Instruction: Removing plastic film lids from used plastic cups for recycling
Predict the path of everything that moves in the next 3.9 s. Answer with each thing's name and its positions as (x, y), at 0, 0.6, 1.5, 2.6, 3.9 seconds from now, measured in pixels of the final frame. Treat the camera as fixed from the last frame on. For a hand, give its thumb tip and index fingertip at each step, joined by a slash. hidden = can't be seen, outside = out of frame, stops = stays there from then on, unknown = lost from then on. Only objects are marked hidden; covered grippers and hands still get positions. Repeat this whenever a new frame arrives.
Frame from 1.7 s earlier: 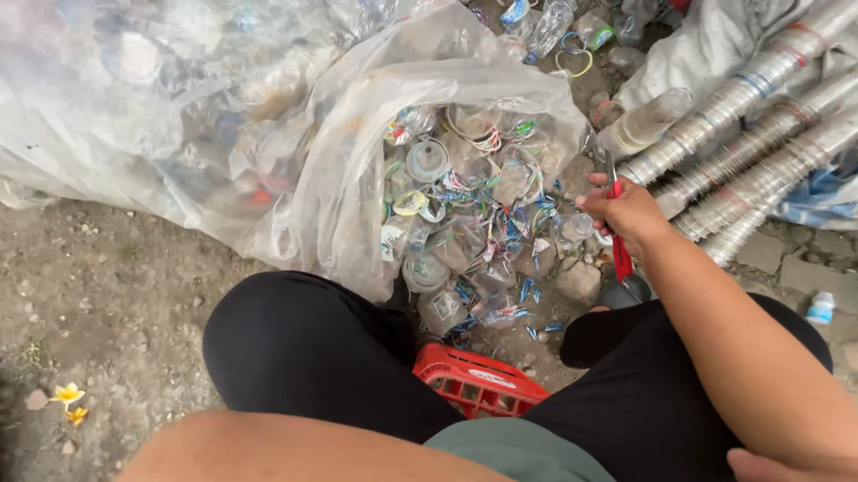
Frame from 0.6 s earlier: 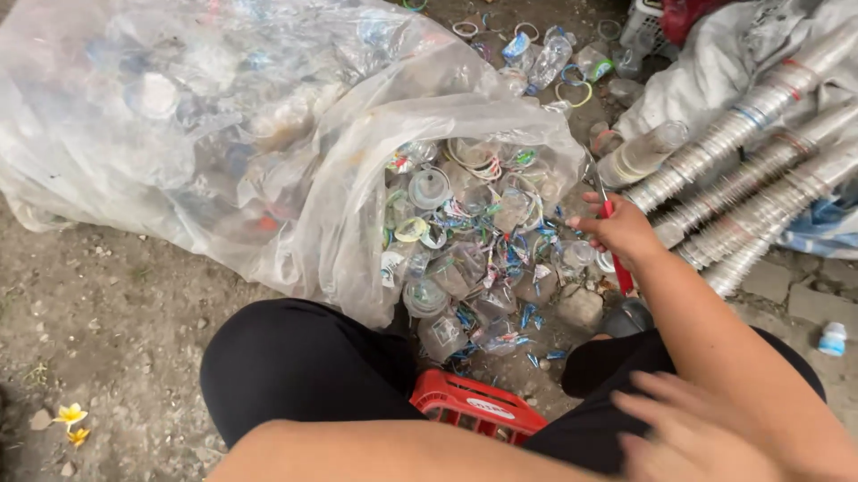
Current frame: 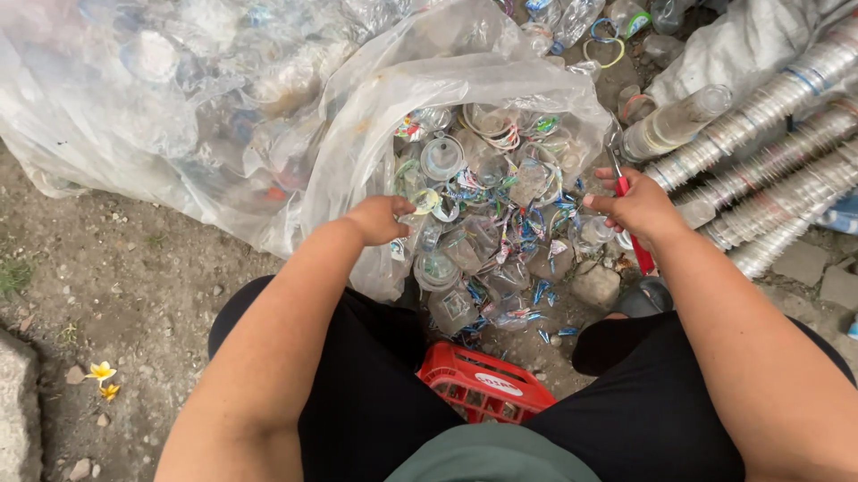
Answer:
red-handled knife: (630, 217) (625, 219) (548, 233) (551, 249) (552, 248)
clear plastic cup: (464, 248) (469, 231) (502, 238) (479, 213) (476, 210)
left hand: (408, 233)/(410, 213) (452, 247)/(446, 240) (478, 222)/(472, 220) (491, 215)/(471, 193) (494, 233)/(475, 185)
right hand: (587, 201)/(601, 177) (581, 206)/(594, 180) (510, 258)/(523, 218) (514, 242)/(522, 221) (522, 239)/(513, 207)

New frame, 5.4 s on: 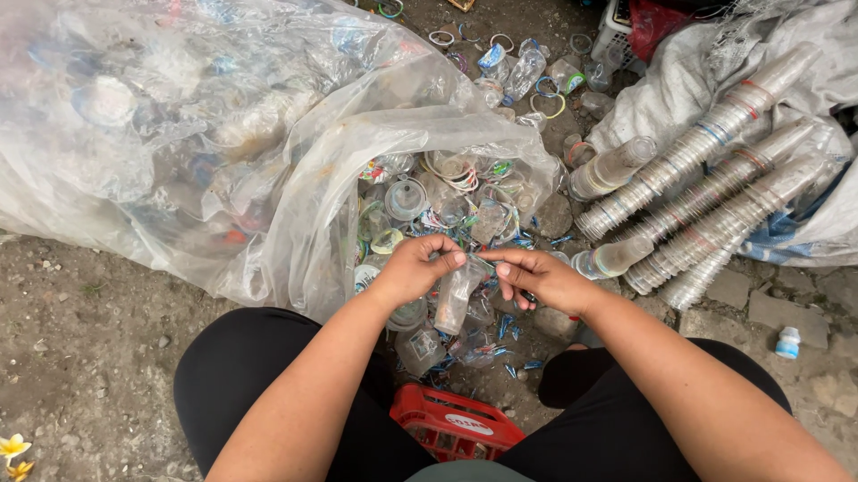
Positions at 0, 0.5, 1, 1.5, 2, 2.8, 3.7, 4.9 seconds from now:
red-handled knife: (523, 285) (520, 282) (513, 272) (548, 275) (536, 289) (515, 284) (543, 288) (528, 283)
clear plastic cup: (454, 293) (453, 293) (455, 283) (461, 280) (459, 285) (450, 293) (464, 268) (468, 296)
left hand: (461, 260)/(458, 261) (462, 257)/(456, 257) (463, 255)/(455, 254) (466, 257)/(463, 256) (457, 255)/(455, 255) (467, 269)/(458, 266) (474, 266)/(471, 266) (466, 261)/(465, 246)
right hand: (505, 266)/(484, 254) (503, 268)/(481, 255) (491, 265)/(475, 251) (523, 240)/(514, 226) (509, 262)/(483, 248) (498, 280)/(474, 261) (516, 260)/(496, 235) (515, 265)/(490, 252)

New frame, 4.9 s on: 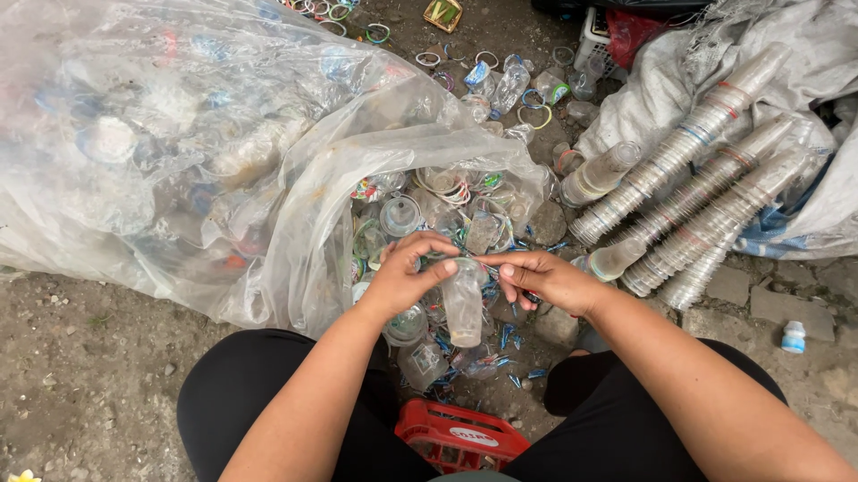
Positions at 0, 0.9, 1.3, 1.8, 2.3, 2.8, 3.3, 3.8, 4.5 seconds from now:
red-handled knife: (520, 285) (519, 280) (539, 285) (507, 287) (515, 282) (539, 276) (510, 282) (527, 286) (540, 274)
clear plastic cup: (463, 301) (455, 283) (453, 261) (457, 283) (450, 268) (449, 276) (449, 271) (454, 258) (459, 283)
left hand: (458, 267)/(457, 252) (466, 272)/(458, 274) (460, 276)/(451, 277) (468, 278)/(459, 289) (454, 267)/(451, 271) (447, 262)/(442, 262) (459, 276)/(449, 283) (455, 268)/(450, 270) (437, 256)/(437, 258)
right hand: (507, 268)/(483, 257) (498, 264)/(481, 251) (510, 255)/(494, 239) (487, 287)/(472, 266) (494, 271)/(477, 255) (511, 245)/(494, 229) (488, 279)/(473, 260) (501, 253)/(487, 237) (517, 240)/(498, 225)

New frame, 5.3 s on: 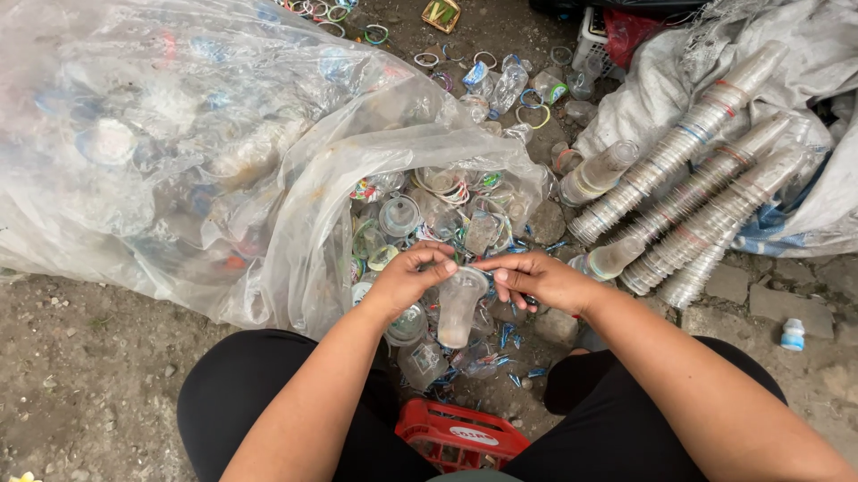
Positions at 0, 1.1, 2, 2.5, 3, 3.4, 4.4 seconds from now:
clear plastic cup: (459, 304) (458, 302) (458, 296) (456, 290) (458, 292) (460, 279) (456, 264)
right hand: (502, 274)/(479, 265) (498, 275)/(477, 265) (500, 267)/(484, 257) (503, 263)/(481, 252) (502, 267)/(483, 255) (506, 253)/(494, 241) (497, 277)/(485, 255)

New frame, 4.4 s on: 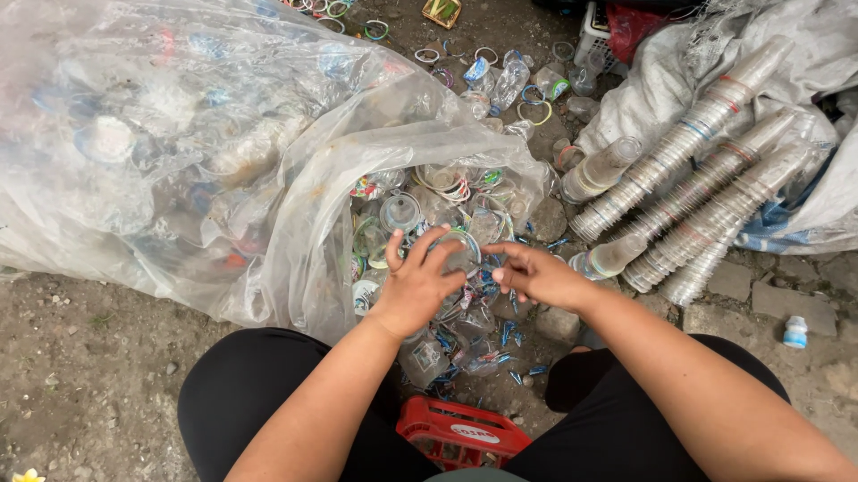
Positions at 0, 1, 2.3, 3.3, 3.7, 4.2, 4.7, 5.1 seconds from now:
red-handled knife: (523, 281) (504, 283) (506, 275) (532, 279) (522, 273) (524, 277) (511, 282) (510, 284)
clear plastic cup: (457, 261) (460, 280) (458, 268) (468, 270) (467, 260) (470, 285) (462, 302) (455, 306)
left hand: (456, 270)/(455, 280) (473, 276)/(467, 288) (453, 272)/(454, 280) (463, 284)/(465, 283) (476, 288)/(472, 265) (453, 264)/(451, 260) (455, 270)/(453, 267) (452, 270)/(451, 273)
right hand: (498, 274)/(487, 251) (488, 287)/(478, 265) (491, 276)/(478, 264) (500, 265)/(500, 264) (497, 268)/(495, 266) (501, 259)/(486, 244) (494, 279)/(476, 267) (497, 276)/(474, 267)

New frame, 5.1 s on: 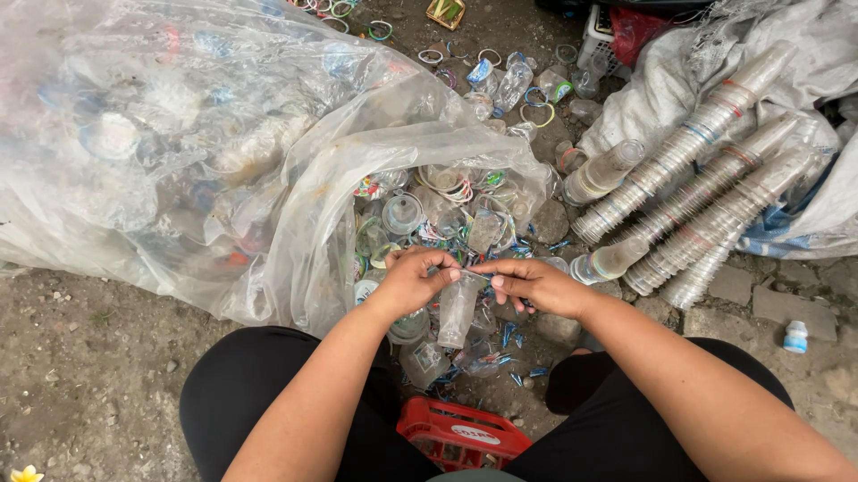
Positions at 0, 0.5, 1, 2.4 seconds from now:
clear plastic cup: (457, 308) (463, 293) stops
right hand: (500, 279)/(477, 269) (493, 268)/(482, 254) (501, 269)/(481, 251) (505, 269)/(486, 257)

